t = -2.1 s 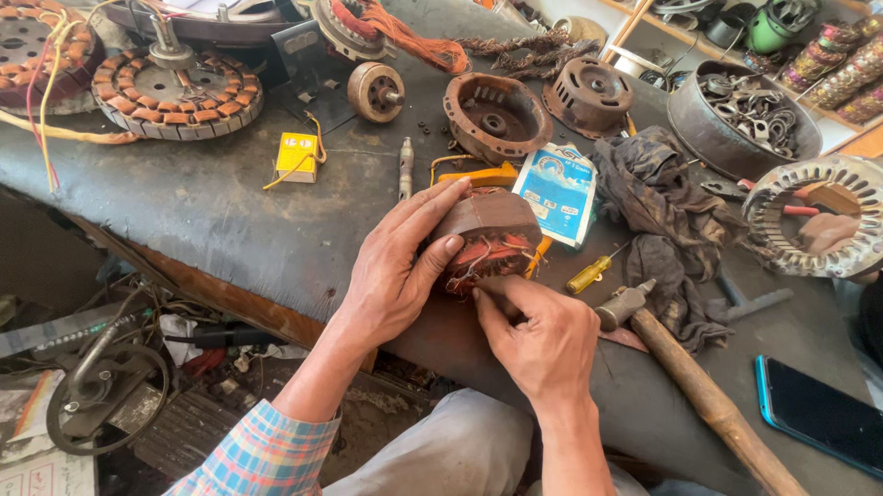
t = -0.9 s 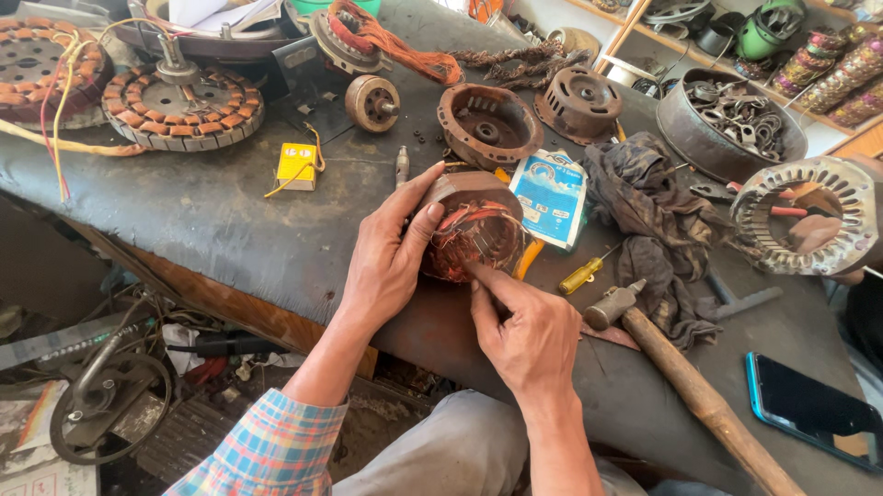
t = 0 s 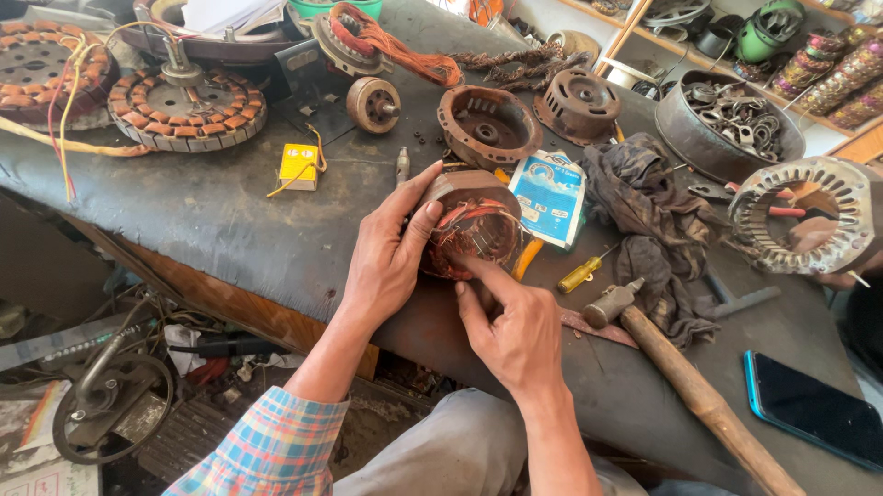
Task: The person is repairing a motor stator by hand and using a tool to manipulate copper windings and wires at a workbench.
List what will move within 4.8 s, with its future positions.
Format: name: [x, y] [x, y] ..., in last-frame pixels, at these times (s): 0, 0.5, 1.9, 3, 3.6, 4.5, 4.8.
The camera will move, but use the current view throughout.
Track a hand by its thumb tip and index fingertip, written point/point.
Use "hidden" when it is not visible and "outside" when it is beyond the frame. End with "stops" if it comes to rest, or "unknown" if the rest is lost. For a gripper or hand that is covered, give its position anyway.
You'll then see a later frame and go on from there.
rusty motor stator with copper windings: [472, 223] [472, 223] [473, 224] [480, 238] stops
left hand: [438, 202]/[439, 162] [439, 202]/[439, 163] [443, 207]/[442, 165] [453, 232]/[455, 183] stops
right hand: [463, 286]/[461, 260] [471, 275]/[474, 267] [471, 259]/[475, 255] [466, 280]/[478, 276] [473, 286]/[475, 278] [480, 289]/[484, 273] [471, 294]/[479, 283]

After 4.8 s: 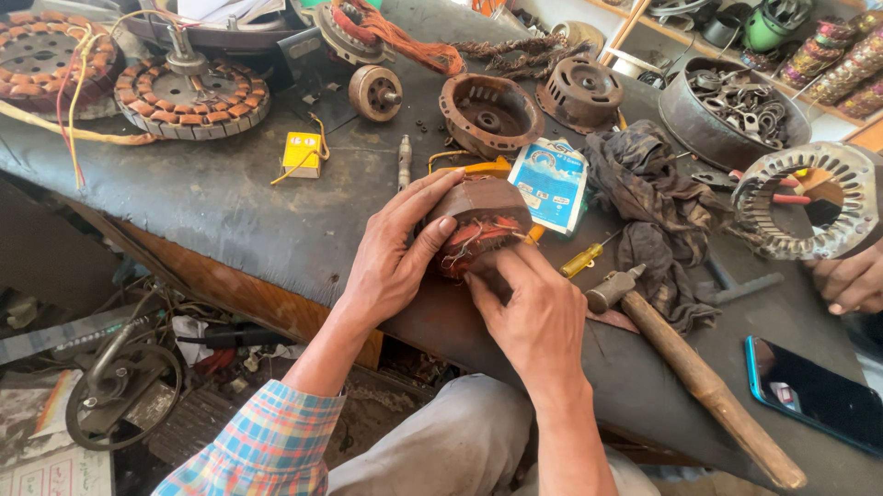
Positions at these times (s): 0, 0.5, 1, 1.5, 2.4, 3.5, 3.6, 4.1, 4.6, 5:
right hand: [473, 278]/[481, 267] [466, 270]/[470, 254] [474, 269]/[476, 257] [475, 275]/[479, 267] [469, 272]/[475, 260] [462, 291]/[472, 284] [462, 295]/[475, 289] [465, 285]/[476, 288] [474, 308]/[483, 309] [488, 282]/[497, 259]

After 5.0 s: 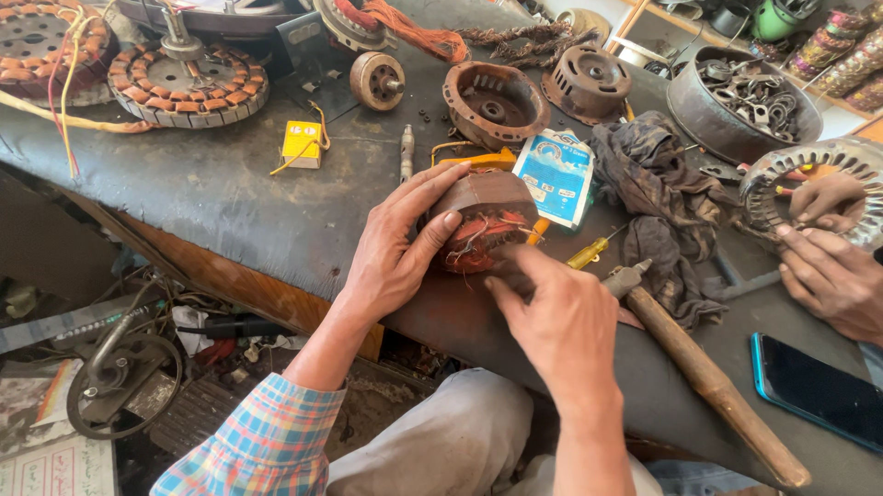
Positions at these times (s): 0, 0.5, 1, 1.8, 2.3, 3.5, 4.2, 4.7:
left hand: [459, 211]/[463, 165] [459, 212]/[462, 165] [458, 213]/[463, 164] [459, 214]/[464, 164] [459, 215]/[464, 165] [460, 213]/[464, 165] [468, 223]/[466, 172] [474, 239]/[467, 173]
right hand: [490, 280]/[499, 256] [485, 270]/[490, 260] [472, 272]/[476, 257] [468, 278]/[472, 256] [474, 268]/[478, 256] [500, 257]/[510, 250] [518, 253]/[555, 212] [500, 274]/[511, 246]

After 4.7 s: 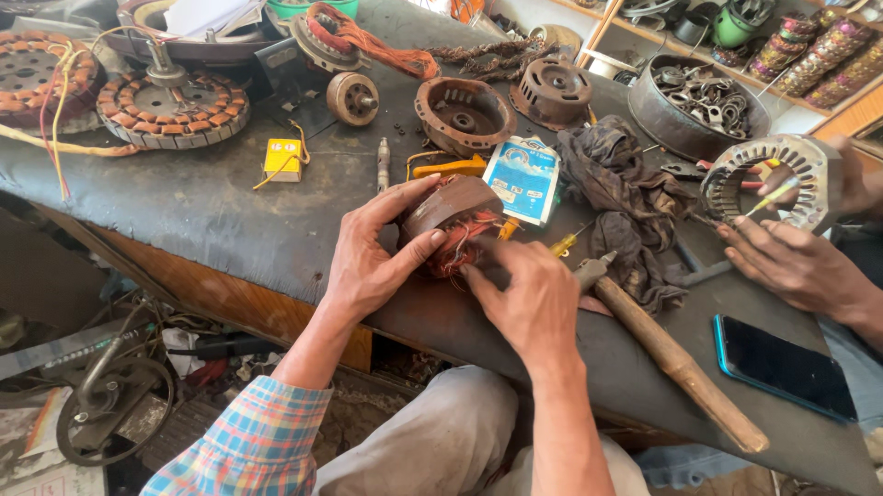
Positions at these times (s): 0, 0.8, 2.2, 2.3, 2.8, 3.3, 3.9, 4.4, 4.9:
left hand: [443, 235]/[435, 176] [445, 234]/[437, 174] [408, 192]/[418, 165] [409, 187]/[422, 161] [431, 188]/[450, 188] [432, 195]/[463, 176] [436, 162]/[471, 166] [458, 217]/[485, 192] [433, 231]/[487, 196]
right hand: [473, 269]/[482, 243] [516, 237]/[520, 225] [461, 258]/[468, 241] [462, 257]/[466, 244] [480, 265]/[476, 251] [485, 264]/[484, 246] [479, 269]/[473, 246] [481, 268]/[478, 248] [481, 266]/[480, 256]

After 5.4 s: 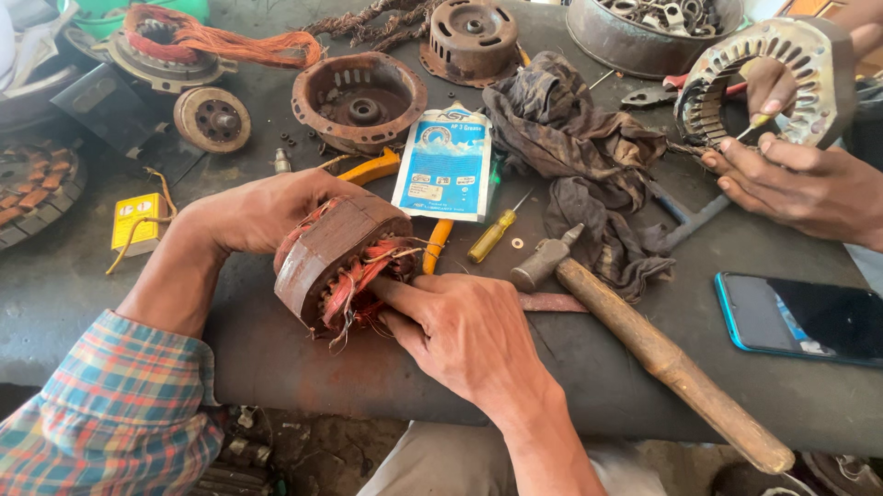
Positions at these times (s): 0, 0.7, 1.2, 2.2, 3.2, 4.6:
small yellow-handled screwdriver: [497, 230] [497, 230] [497, 230] [506, 219] [431, 298] [438, 307]
left hand: [342, 272]/[390, 215] [347, 259]/[393, 217] [347, 275]/[390, 226] [342, 280]/[398, 222] [338, 250]/[367, 212] [300, 187]/[355, 189]
right hand: [386, 317]/[376, 289] [387, 318]/[385, 300] [380, 321]/[386, 304] [495, 226]/[500, 199] [408, 301]/[412, 276] [418, 318]/[405, 297]

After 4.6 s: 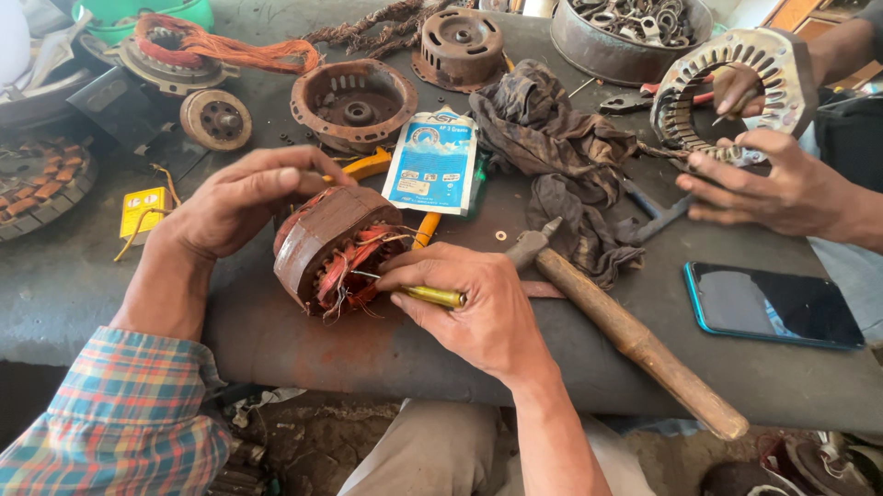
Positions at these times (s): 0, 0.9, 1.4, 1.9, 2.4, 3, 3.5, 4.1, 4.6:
small yellow-handled screwdriver: [419, 292] [444, 280] [435, 301] [436, 306] [436, 313] [434, 313] [432, 314] [405, 299] [386, 329]
left hand: [290, 177]/[344, 183] [286, 227]/[371, 180] [286, 229]/[373, 187] [285, 227]/[374, 191] stops
right hand: [399, 300]/[386, 279] [417, 292]/[417, 268] [406, 303]/[403, 280] [418, 310]/[405, 295] [424, 313]/[403, 306] [423, 315]/[402, 305] [420, 315]/[400, 308] [416, 321]/[395, 310] [389, 357]/[363, 332]

